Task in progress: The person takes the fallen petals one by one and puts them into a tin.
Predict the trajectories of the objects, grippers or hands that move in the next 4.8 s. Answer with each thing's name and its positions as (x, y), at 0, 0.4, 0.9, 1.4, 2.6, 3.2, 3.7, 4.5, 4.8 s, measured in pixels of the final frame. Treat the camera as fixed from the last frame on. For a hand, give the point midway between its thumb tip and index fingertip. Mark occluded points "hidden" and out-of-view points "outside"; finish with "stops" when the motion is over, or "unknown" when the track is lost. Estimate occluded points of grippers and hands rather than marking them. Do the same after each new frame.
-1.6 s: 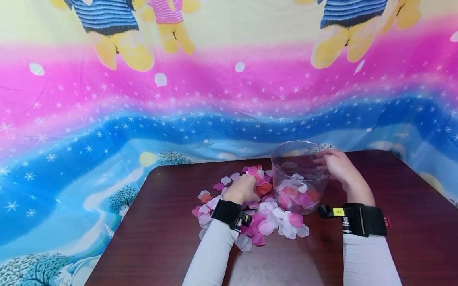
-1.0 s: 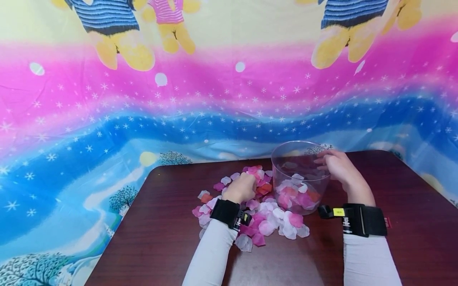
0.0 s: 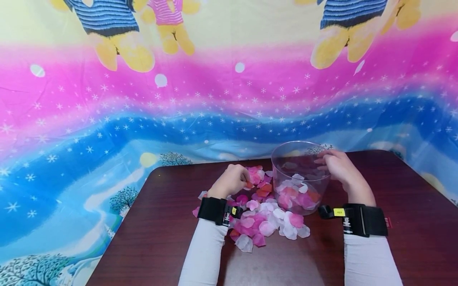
red and pink fabric petal: (248, 185) (248, 176) (264, 156) (289, 168) hidden hidden hidden hidden hidden
left hand: (248, 184) (248, 175) (263, 159) (286, 169) (266, 161) (256, 174) (267, 192) (266, 199) (262, 195)

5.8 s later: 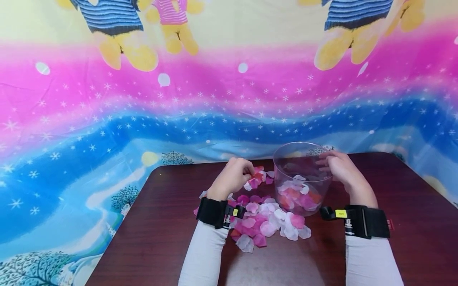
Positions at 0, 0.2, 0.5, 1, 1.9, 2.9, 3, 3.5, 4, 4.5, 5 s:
red fabric petal: (257, 176) (257, 170) (261, 159) (281, 159) (292, 194) hidden hidden hidden hidden hidden hidden
white fabric petal: hidden hidden hidden hidden hidden hidden hidden (281, 215) (262, 206) (255, 195) (270, 169)
left hand: (253, 175) (253, 171) (257, 160) (280, 160) (288, 166) (294, 225) (294, 228) (279, 220) (261, 204) (256, 189) (270, 164)

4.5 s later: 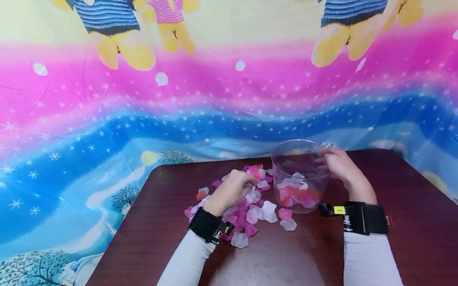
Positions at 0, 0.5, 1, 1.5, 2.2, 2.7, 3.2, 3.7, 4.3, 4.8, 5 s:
white fabric petal: (254, 193) (268, 167) (283, 164) (288, 164) (292, 186) hidden hidden hidden hidden hidden hidden
left hand: (255, 187) (268, 162) (284, 159) (288, 159) (288, 161) (263, 160) (250, 189) (250, 199) (248, 196) (249, 185) (249, 179)

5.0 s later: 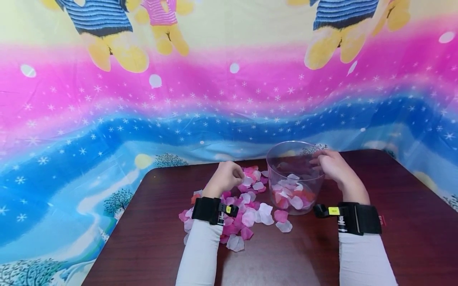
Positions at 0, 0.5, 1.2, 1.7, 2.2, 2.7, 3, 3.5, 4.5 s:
white fabric petal: (248, 181) (250, 161) (284, 167) hidden hidden hidden hidden hidden hidden
left hand: (244, 181) (248, 162) (280, 167) (266, 163) (248, 169) (247, 184) (246, 194) (245, 196) (243, 169)

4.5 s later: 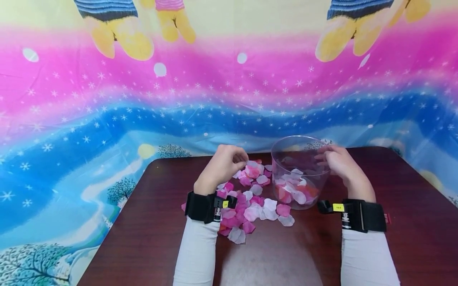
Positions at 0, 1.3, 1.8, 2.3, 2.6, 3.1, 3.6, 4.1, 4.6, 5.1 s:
white fabric petal: (239, 172) (281, 166) hidden hidden hidden hidden hidden hidden hidden hidden
white fabric petal: (248, 195) (248, 195) (248, 195) (248, 195) (248, 195) (248, 195) (248, 186) (250, 169) (251, 164) (263, 153)
left hand: (248, 164) (279, 160) (262, 160) (245, 178) (248, 188) (248, 195) (247, 184) (249, 168) (249, 161) (262, 154)

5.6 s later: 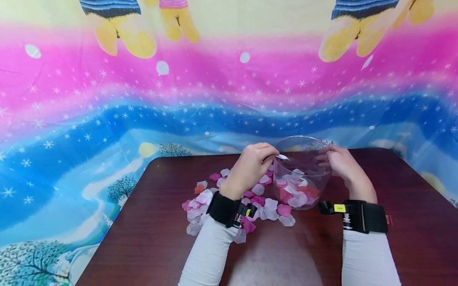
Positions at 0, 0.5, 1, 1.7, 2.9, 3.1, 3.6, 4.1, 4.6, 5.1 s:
white fabric petal: (271, 205) (271, 205) (271, 205) (271, 205) (270, 197) (267, 192) (262, 182) (259, 176) (263, 155) (282, 155)
left hand: (278, 158) (284, 162) (286, 161) (268, 159) (268, 199) (267, 193) (262, 182) (258, 172) (264, 154) (281, 155)

